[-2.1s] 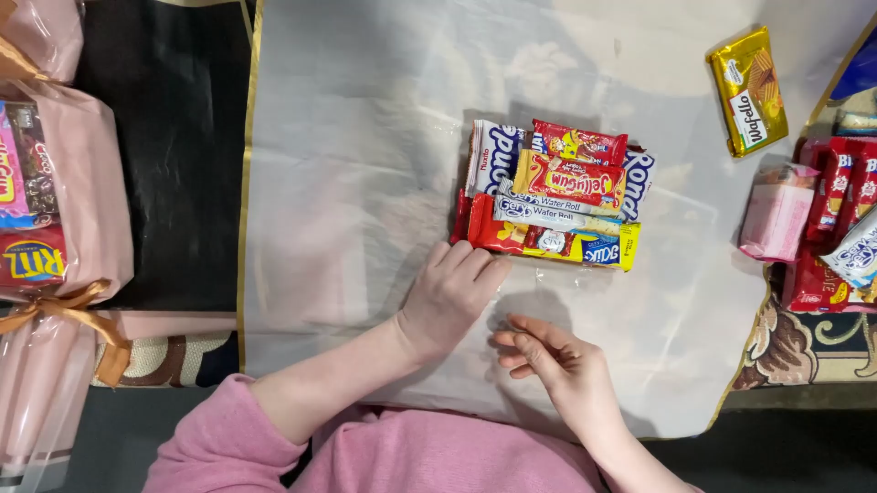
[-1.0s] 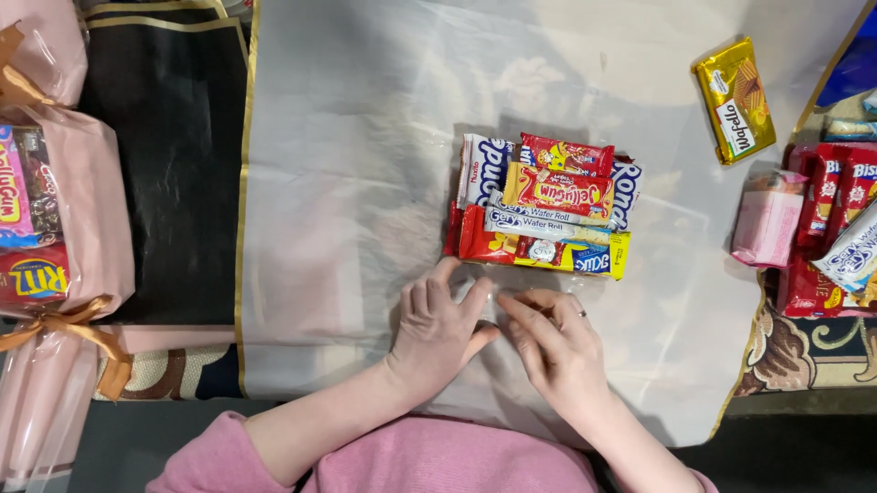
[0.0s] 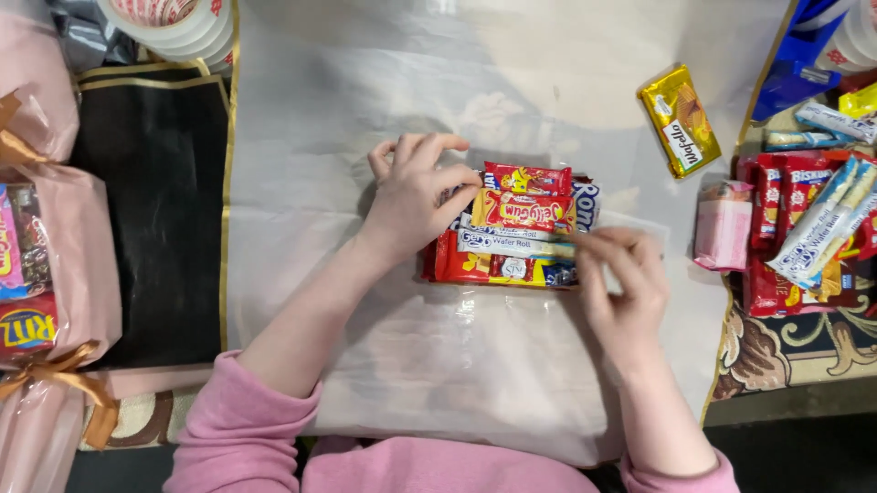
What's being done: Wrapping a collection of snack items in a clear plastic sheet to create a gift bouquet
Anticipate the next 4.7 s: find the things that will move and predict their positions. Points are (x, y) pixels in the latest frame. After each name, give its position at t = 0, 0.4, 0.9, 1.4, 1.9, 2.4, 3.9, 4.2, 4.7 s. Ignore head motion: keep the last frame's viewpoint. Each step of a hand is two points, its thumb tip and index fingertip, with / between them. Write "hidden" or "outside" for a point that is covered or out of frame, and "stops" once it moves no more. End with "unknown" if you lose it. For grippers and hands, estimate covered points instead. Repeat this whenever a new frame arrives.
gold Wafello packet: (680, 120) (677, 113) outside outside stops
small pink packet: (722, 226) (722, 226) (722, 226) (722, 226) (722, 226) (722, 214) (744, 236) stops
left hand: (474, 187)/(474, 185) (453, 178)/(460, 168) (422, 186)/(408, 132) (418, 190)/(405, 134) (406, 220)/(401, 184) (489, 454)/(506, 393) (255, 328)/(255, 335) (366, 329)/(382, 303) (443, 373)/(470, 329)
right hand: (584, 249)/(576, 236) (665, 154)/(705, 113) outside (788, 231)/(815, 209) (601, 253)/(615, 208) (701, 237)/(733, 215) (690, 321)/(690, 325) (674, 291)/(689, 296) (528, 386)/(519, 338)

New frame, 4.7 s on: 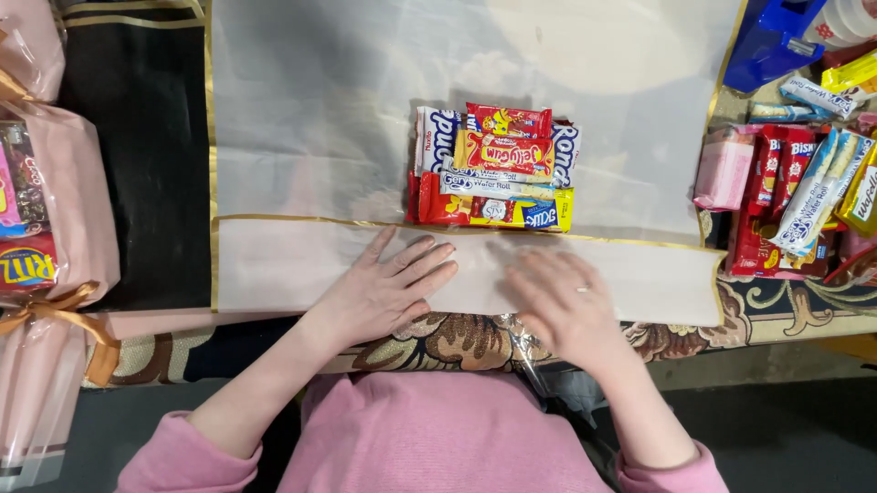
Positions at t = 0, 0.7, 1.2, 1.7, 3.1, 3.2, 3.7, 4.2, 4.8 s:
translucent gold-edged wrapping sheet: (466, 148) (465, 145) (466, 146) (466, 145) (464, 133) (465, 131) stops
left hand: (430, 309)/(457, 267) (420, 326)/(442, 254) (420, 323)/(443, 255) (364, 280)/(394, 257) (422, 253)/(435, 240) (423, 249)/(436, 237) (422, 242)/(429, 232) (422, 235)/(418, 232) (424, 232)/(418, 229)
right hand: (510, 316)/(502, 272) (552, 311)/(550, 242) (576, 297)/(607, 235) (551, 300)/(522, 270) (535, 257)/(530, 245) (540, 255)/(533, 244) (551, 246)/(553, 243) stops

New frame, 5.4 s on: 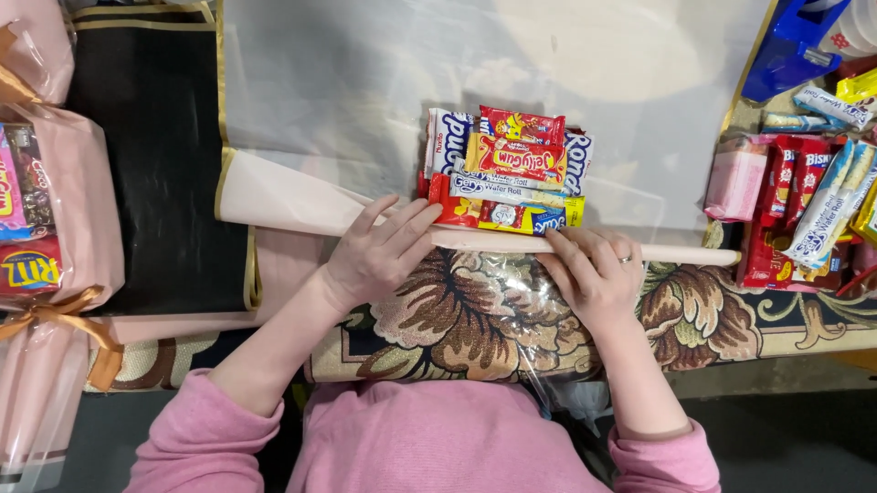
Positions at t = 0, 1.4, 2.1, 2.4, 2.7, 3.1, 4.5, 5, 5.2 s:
translucent gold-edged wrapping sheet: (477, 134) (479, 130) (480, 123) (481, 118) (480, 114) (481, 86) (482, 71) (486, 87) (484, 91)
left hand: (436, 242)/(434, 233) (372, 206)/(375, 206) (479, 224)/(492, 225) (541, 233)/(538, 227) (542, 224)/(537, 227) (537, 216)/(535, 230) (538, 214)/(537, 225) (536, 211)/(537, 226) (541, 216)/(548, 219)
right hand: (542, 248)/(550, 233) (549, 226)/(554, 228) (549, 223)/(555, 224) (551, 230)/(557, 225) (569, 233)/(575, 229) (762, 125)/(757, 108) (787, 88)/(779, 88) (808, 106)/(794, 104) (664, 210)/(685, 169)

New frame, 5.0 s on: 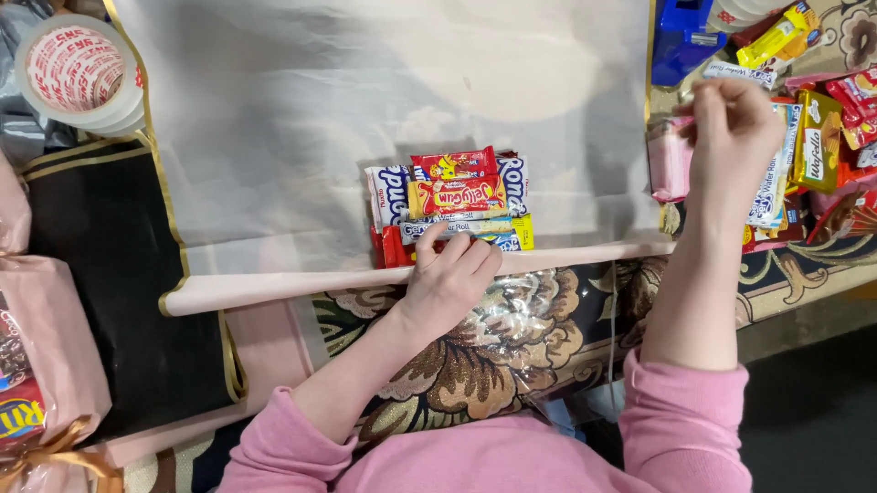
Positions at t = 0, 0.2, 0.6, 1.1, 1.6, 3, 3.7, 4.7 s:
left hand: (486, 243)/(490, 257) (491, 247)/(499, 248) (514, 265)/(503, 248) (517, 268)/(505, 248) (504, 258)/(506, 250) (391, 279)/(387, 277) (390, 279)/(386, 273) (389, 267)/(391, 264)
right hand: (704, 91)/(690, 92) (600, 215)/(611, 173) (531, 272)/(533, 258) (531, 270)/(533, 257) (540, 295)/(527, 288) (708, 32)/(714, 33) (731, 30)/(738, 45) (695, 88)/(697, 82)

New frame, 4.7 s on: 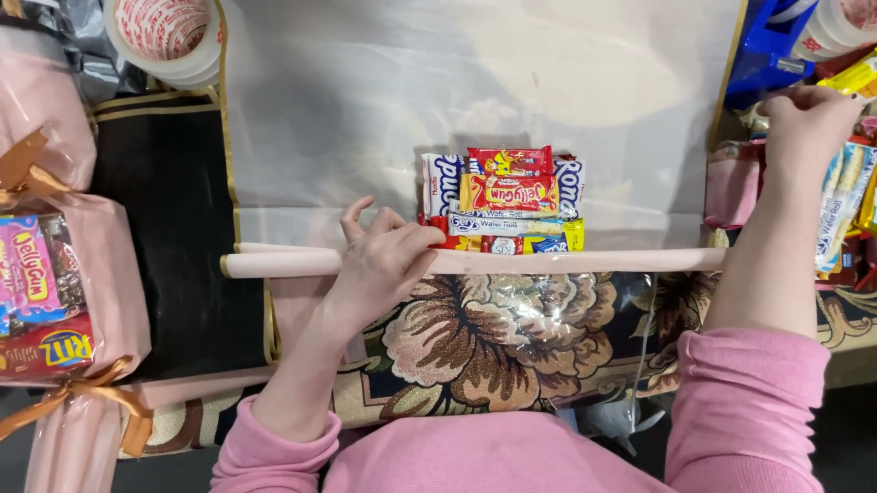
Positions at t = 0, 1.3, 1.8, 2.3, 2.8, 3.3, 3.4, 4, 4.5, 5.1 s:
bundle of colourful snack packets: (503, 203) (503, 203) (503, 203) (503, 203) (503, 203) (503, 203) (503, 203) (503, 203) (506, 177) (535, 135)
translucent gold-edged wrapping sheet: (477, 137) (476, 141) (476, 142) (476, 142) (475, 121) (478, 123) (478, 122) (473, 138) (476, 159) (546, 238)
left hand: (438, 248)/(441, 245) (438, 241)/(439, 243) (442, 246)/(446, 246) (457, 254)/(444, 244) (463, 271)/(446, 244) (462, 268)/(448, 243) (461, 269)/(447, 244) (484, 287)/(486, 263) (473, 254)/(477, 226) (509, 43)/(521, 60)
right hand: (766, 108)/(770, 102) (477, 272)/(475, 260) (483, 273)/(478, 262) (537, 228)/(528, 221) (556, 6)/outside outside outside (583, 26)/(621, 0) (605, 119)/(628, 117) (671, 308)/(694, 264)

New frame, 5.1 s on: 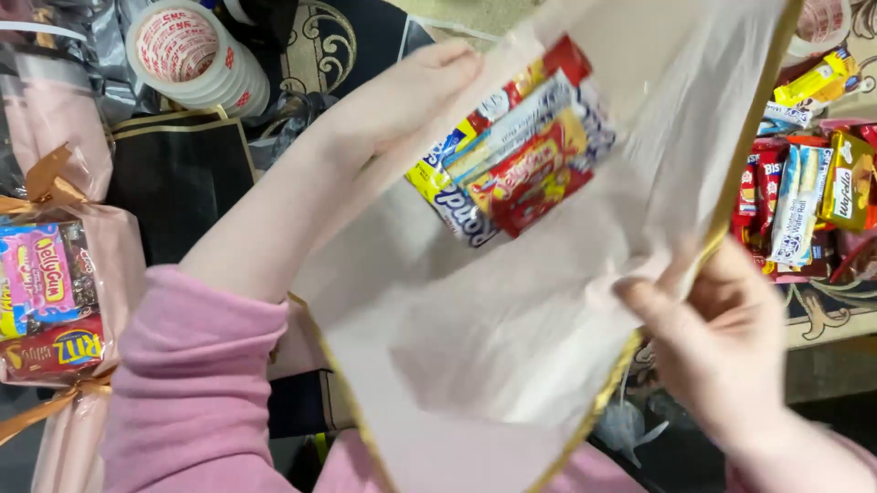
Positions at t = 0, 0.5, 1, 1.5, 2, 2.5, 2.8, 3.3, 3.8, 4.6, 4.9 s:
bundle of colourful snack packets: (510, 144) (494, 201) stops
translucent gold-edged wrapping sheet: (528, 240) (502, 276) (487, 276) (491, 274) (494, 274) (487, 251) (490, 242) (489, 235) (493, 237) (491, 216) (490, 216)
left hand: (482, 64)/(494, 79) (537, 220)/(541, 194) (477, 450)/(492, 383) (430, 404)/(459, 375) (436, 396)/(448, 376) (266, 352)/(270, 354) (255, 283)/(260, 297) (353, 296)/(362, 264) (437, 335)/(441, 277) (341, 270)/(322, 261) (413, 295)/(411, 274)
right hand: (632, 289)/(651, 249) (502, 410)/(500, 390) (514, 391)/(509, 371) (619, 294)/(621, 285) (545, 393)/(543, 347) (739, 353)/(740, 343) (722, 286)/(713, 295) (692, 264)/(703, 278) (532, 347)/(530, 304) (608, 271)/(625, 263) (583, 276)/(584, 267)

